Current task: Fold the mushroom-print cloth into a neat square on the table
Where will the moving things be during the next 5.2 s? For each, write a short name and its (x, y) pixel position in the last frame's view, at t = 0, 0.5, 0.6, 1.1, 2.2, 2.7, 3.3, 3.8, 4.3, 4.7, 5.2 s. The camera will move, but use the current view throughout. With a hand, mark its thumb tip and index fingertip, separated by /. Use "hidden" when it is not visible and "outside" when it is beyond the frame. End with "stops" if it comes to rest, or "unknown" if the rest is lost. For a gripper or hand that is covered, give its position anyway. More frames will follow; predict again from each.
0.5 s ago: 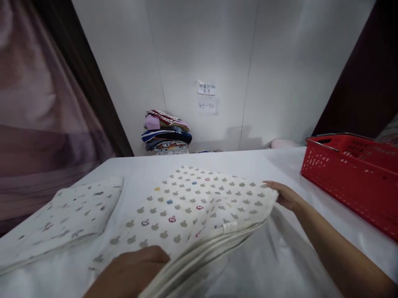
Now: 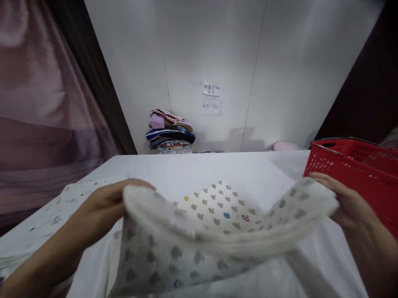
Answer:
white mushroom-print cloth: (215, 228) (204, 113) (209, 106) (213, 188) (214, 202) (214, 201) stops
left hand: (149, 186)/(148, 184) (145, 78)/(139, 69) (142, 84)/(140, 72) (164, 220)/(167, 219) (170, 262)/(180, 251) (193, 270)/(195, 255) (202, 260)/(203, 259) (200, 258)/(205, 262) (209, 255)/(209, 258) (211, 258)/(214, 259) (210, 253)/(212, 254)
right hand: (305, 173)/(298, 173) (292, 61)/(292, 57) (305, 58)/(312, 52) (280, 218)/(280, 218) (254, 263)/(247, 253) (235, 258)/(228, 255) (237, 253)/(228, 250) (237, 253)/(228, 249) (236, 253)/(229, 250) (235, 256)/(228, 254) (236, 254)/(228, 249)

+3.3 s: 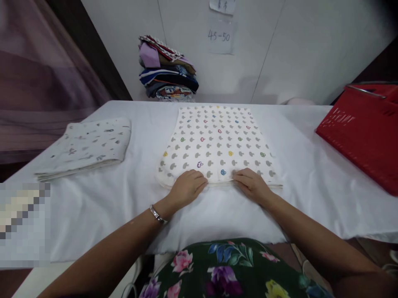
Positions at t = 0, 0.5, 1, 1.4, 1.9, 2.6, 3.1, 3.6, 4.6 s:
left hand: (207, 184)/(207, 184) (205, 183)/(209, 186) (213, 182)/(212, 184) (215, 184)/(217, 185) (213, 180)/(215, 182) (213, 179)/(216, 181) (213, 177)/(214, 181) (212, 177)/(213, 180) (215, 184)/(217, 186)
right hand: (237, 181)/(230, 179) (237, 181)/(230, 179) (237, 182)/(230, 179) (236, 183)/(229, 182) (237, 182)/(230, 178) (238, 180)/(230, 180) (236, 181)/(228, 176) (236, 180)/(234, 181) (255, 183)/(250, 184)

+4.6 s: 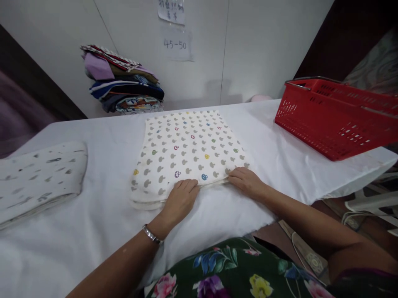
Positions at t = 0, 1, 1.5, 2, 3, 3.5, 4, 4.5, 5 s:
left hand: (195, 191)/(198, 193) (193, 195)/(195, 196) (193, 194)/(196, 193) (189, 188)/(197, 181) (187, 179)/(194, 175) (189, 184)/(196, 181) (189, 187)/(197, 181) (188, 188)/(196, 183) (188, 189)/(195, 186)
right hand: (232, 180)/(229, 183) (229, 184)/(226, 185) (232, 176)/(225, 177) (233, 176)/(225, 175) (252, 161)/(245, 160) (256, 168)/(247, 167) (257, 173)/(253, 164) (251, 168)/(256, 173) (252, 171)/(259, 175)

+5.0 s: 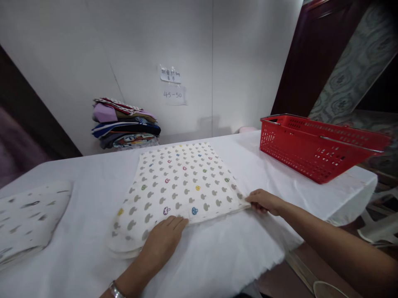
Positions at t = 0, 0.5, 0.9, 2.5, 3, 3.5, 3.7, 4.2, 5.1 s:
left hand: (178, 229)/(186, 224) (176, 231)/(184, 227) (177, 235)/(185, 231) (116, 233)/(113, 227) (119, 201)/(120, 203) (138, 168)/(139, 171) (137, 169)/(135, 169) (133, 166)/(135, 166) (125, 209)/(115, 208)

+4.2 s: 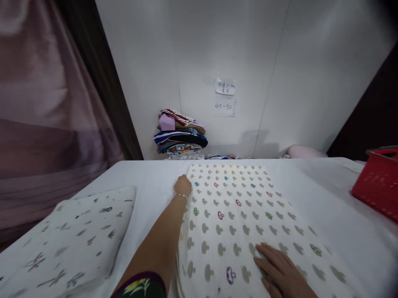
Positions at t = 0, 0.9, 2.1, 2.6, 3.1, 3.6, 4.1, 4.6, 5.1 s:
white mushroom-print cloth: (237, 214) (238, 217) (233, 211) (235, 212) (248, 220) (260, 235) (266, 245) (261, 237) (260, 233)
left hand: (187, 181)/(188, 180) (186, 250)/(173, 235) unknown
right hand: (266, 280)/(256, 260) (280, 262)/(269, 253) (278, 183)/(281, 184) (274, 176)/(276, 177) (300, 213)/(304, 205) (364, 294)/(354, 263) outside outside outside

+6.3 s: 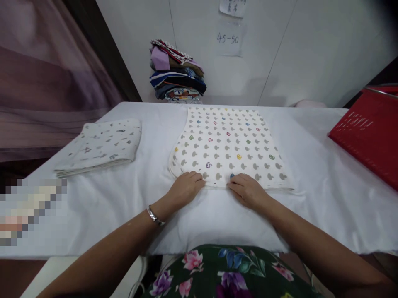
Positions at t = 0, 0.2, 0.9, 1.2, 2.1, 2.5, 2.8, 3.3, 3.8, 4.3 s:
left hand: (203, 184)/(202, 187) (203, 183)/(202, 187) (207, 183)/(205, 185) (205, 177)/(204, 179) (203, 173)/(205, 174) (204, 173)/(205, 174) (202, 175)/(206, 177) (201, 177)/(207, 178) (208, 181)/(209, 180) (206, 175)/(207, 177)
right hand: (233, 188)/(227, 190) (233, 187)/(227, 188) (236, 184)/(228, 183) (232, 184)/(227, 182) (280, 183)/(272, 180) (275, 182)/(268, 179) (285, 187)/(277, 187) (284, 189)/(277, 189) (282, 183)/(274, 178) (282, 179)/(275, 180)

